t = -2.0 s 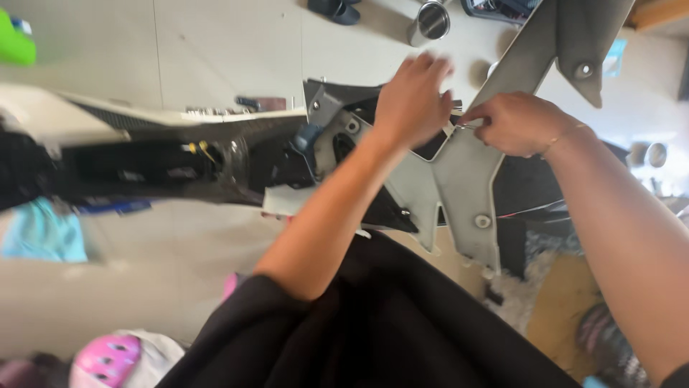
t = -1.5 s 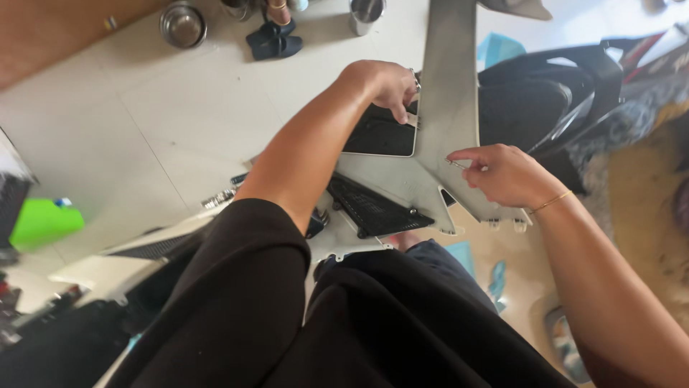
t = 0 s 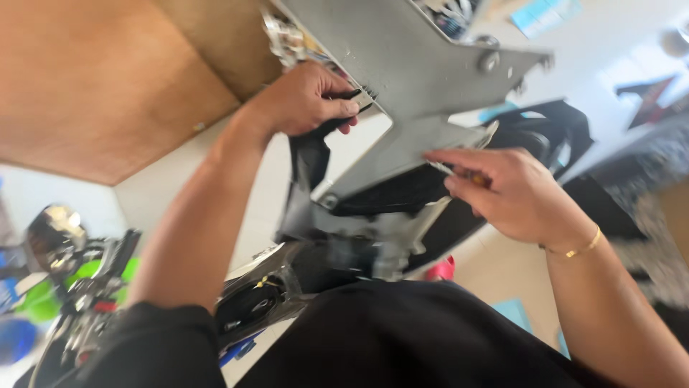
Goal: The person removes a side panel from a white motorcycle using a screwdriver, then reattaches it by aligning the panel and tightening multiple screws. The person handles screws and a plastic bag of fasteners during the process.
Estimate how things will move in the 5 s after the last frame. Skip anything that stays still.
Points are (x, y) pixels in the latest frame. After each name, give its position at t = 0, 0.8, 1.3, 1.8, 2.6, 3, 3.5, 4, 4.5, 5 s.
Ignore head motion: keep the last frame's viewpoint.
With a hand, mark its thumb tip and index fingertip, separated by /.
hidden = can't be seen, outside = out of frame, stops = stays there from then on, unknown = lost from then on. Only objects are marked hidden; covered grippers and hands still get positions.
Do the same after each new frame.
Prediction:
white motorcycle side panel with black trim: (404, 119) (207, 104) (188, 116) (198, 105) (283, 87) (256, 61) (222, 50) outside outside outside
stubby red and yellow screwdriver: (472, 177) (305, 139) (301, 135) (308, 122) (317, 115) (321, 112) (304, 97) (307, 79) (323, 78) (316, 81)
left hand: (356, 110)/(354, 118) (271, 140)/(273, 142) (269, 144)/(268, 141) (267, 135)/(266, 131) (219, 118)/(244, 91) (242, 104)/(262, 115) (238, 102)/(255, 117) (227, 91)/(250, 108) (226, 87)/(250, 110) (221, 83)/(251, 101)
right hand: (447, 182)/(428, 154) (299, 149)/(272, 135) (299, 145)/(279, 127) (302, 135)/(303, 118) (318, 121)/(308, 87) (314, 119)/(295, 74) (308, 113)/(313, 82) (312, 94)/(311, 78) (324, 54)/(346, 84) (303, 69)/(305, 64)

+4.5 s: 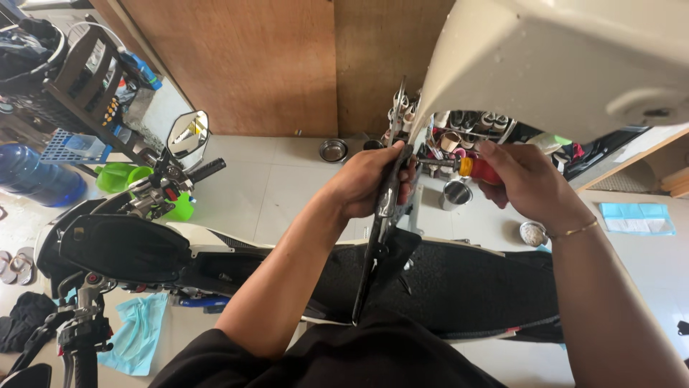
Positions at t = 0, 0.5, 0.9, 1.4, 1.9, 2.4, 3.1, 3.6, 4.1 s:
white motorcycle side panel with black trim: (441, 86) (436, 85) (439, 82) (440, 92) (423, 88) (414, 99) (407, 99) stops
stubby red and yellow screwdriver: (472, 167) (473, 169) (465, 169) (468, 167) (449, 165) (443, 164) stops
left hand: (399, 142)/(409, 166) (398, 138)/(413, 160) (399, 136)/(412, 159) (395, 143)/(408, 163) (381, 144)/(394, 167) (377, 143)/(397, 159) (374, 139)/(402, 154) (373, 139)/(400, 152) (375, 137)/(397, 156)
right hand: (485, 152)/(487, 180) (469, 157)/(468, 153) (462, 165)/(464, 156) (461, 178)/(462, 165) (450, 170)/(450, 171) (445, 159)/(444, 162) (447, 173)/(445, 162) (444, 161)/(441, 164) (447, 143)/(447, 162)

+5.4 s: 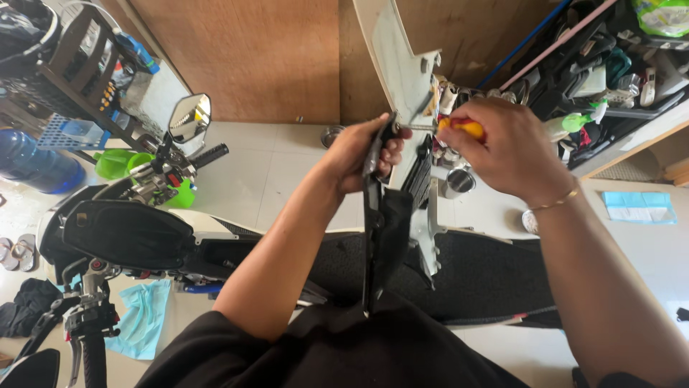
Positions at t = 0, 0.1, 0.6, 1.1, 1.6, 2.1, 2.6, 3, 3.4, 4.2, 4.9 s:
stubby red and yellow screwdriver: (456, 128) (450, 134) (453, 138) (454, 134) (457, 135) (453, 136) (455, 136) (461, 141) (460, 139) (459, 149) (463, 149)
left hand: (386, 114)/(404, 137) (387, 114)/(399, 138) (392, 115)/(402, 140) (392, 116)/(403, 143) (391, 114)/(403, 141) (392, 114)/(400, 141) (390, 113)/(401, 142) (397, 120)/(405, 147) (396, 117)/(404, 145) (400, 122)/(408, 150) (405, 124)/(413, 152)
right hand: (440, 137)/(453, 130) (445, 128)/(456, 137) (449, 143)/(455, 138) (449, 139)/(458, 136) (444, 140)/(459, 136) (445, 132)/(453, 143) (441, 147)/(452, 132) (443, 154)/(456, 140) (443, 151)/(459, 139) (448, 150)/(455, 155) (453, 147)/(456, 158)

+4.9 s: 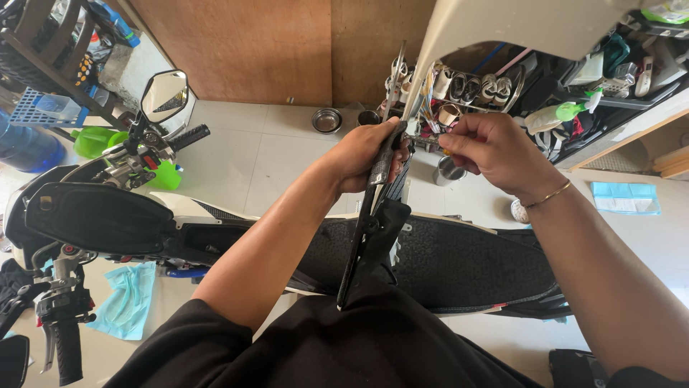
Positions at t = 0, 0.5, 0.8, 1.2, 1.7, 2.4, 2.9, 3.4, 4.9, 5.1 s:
white motorcycle side panel with black trim: (411, 108) (409, 112) (401, 114) (383, 106) (353, 112) (363, 123) (349, 144) (357, 155) (366, 161) (369, 162)
stubby red and yellow screwdriver: (454, 142) (447, 146) (438, 140) (424, 139) (470, 233) (470, 257) (398, 255) (394, 253) (385, 245) (385, 245)
left hand: (396, 116)/(405, 145) (394, 118)/(402, 147) (386, 117)/(396, 142) (370, 107)/(382, 129) (322, 93)/(335, 113) (326, 101)/(342, 114) (302, 127)/(321, 130) (318, 136)/(335, 140) (328, 142)/(346, 143) (333, 139)/(352, 142)
right hand: (444, 140)/(448, 151) (443, 139)/(446, 152) (434, 137)/(441, 149) (430, 138)/(423, 138) (470, 243)/(481, 234) (465, 270)/(479, 256) (396, 270)/(407, 256) (391, 274)/(406, 255) (438, 265)/(446, 271) (464, 227)/(486, 200)

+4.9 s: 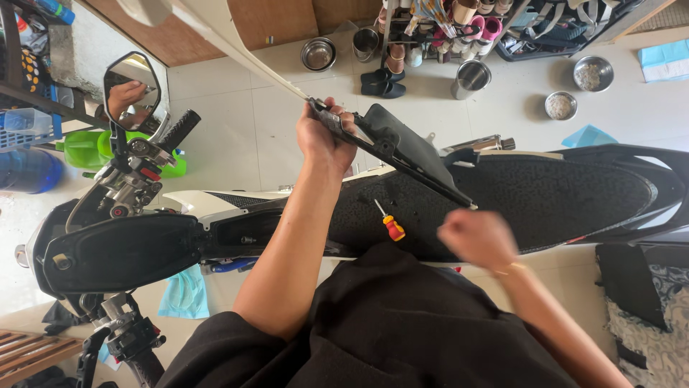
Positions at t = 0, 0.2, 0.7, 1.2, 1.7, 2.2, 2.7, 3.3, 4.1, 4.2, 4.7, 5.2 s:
white motorcycle side panel with black trim: (355, 121) (358, 122) (361, 113) (361, 108) (351, 108) (352, 105) (357, 102) (418, 101) (470, 119) (471, 117) (420, 106) (302, 111)
left hand: (308, 103)/(329, 103) (314, 99)/(336, 101) (317, 84)/(340, 85) (308, 80)/(336, 73) (300, 79)/(333, 72) (296, 77)/(332, 71) (295, 74)/(333, 70) (305, 66)/(362, 59) (329, 78)/(407, 80) (325, 79)/(406, 78) (272, 125)/(345, 102) (239, 187)/(264, 158)
right hand: (444, 228)/(453, 232) (471, 196)/(497, 160) (410, 176)/(423, 126) (397, 183)/(414, 122) (406, 189)/(420, 130) (410, 182)/(423, 124) (433, 192)/(484, 95) (478, 188)/(485, 170) (511, 121)/(525, 94) (518, 107)/(534, 78) (490, 35)/outside (368, 70)/(351, 34)

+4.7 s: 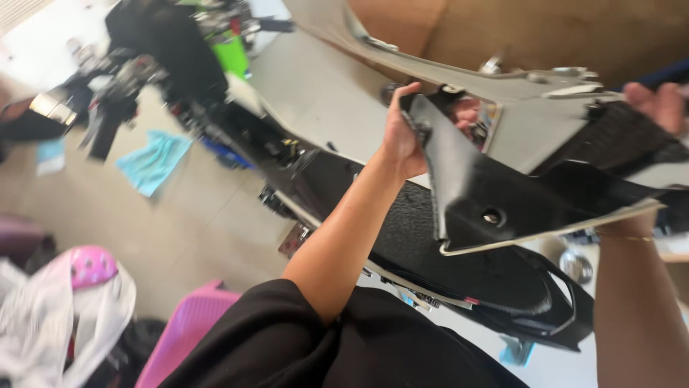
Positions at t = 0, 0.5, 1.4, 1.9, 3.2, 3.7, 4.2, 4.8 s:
white motorcycle side panel with black trim: (522, 140) (431, 91) (177, 209) (232, 206) (202, 207) (227, 211) (235, 205) (232, 191)
left hand: (415, 80)/(478, 98) (340, 114)/(373, 107) (145, 285)/(162, 277) (157, 256)/(169, 246) (191, 214)/(198, 212) (208, 208)/(219, 210) (201, 202)/(216, 203) (197, 197)/(217, 198)
right hand: (602, 125)/(627, 99) (502, 92)/(506, 61) (244, 211)/(213, 157) (243, 263)/(250, 209) (205, 222)/(217, 201) (229, 240)/(242, 223) (229, 229)/(240, 206) (229, 227)/(245, 207)

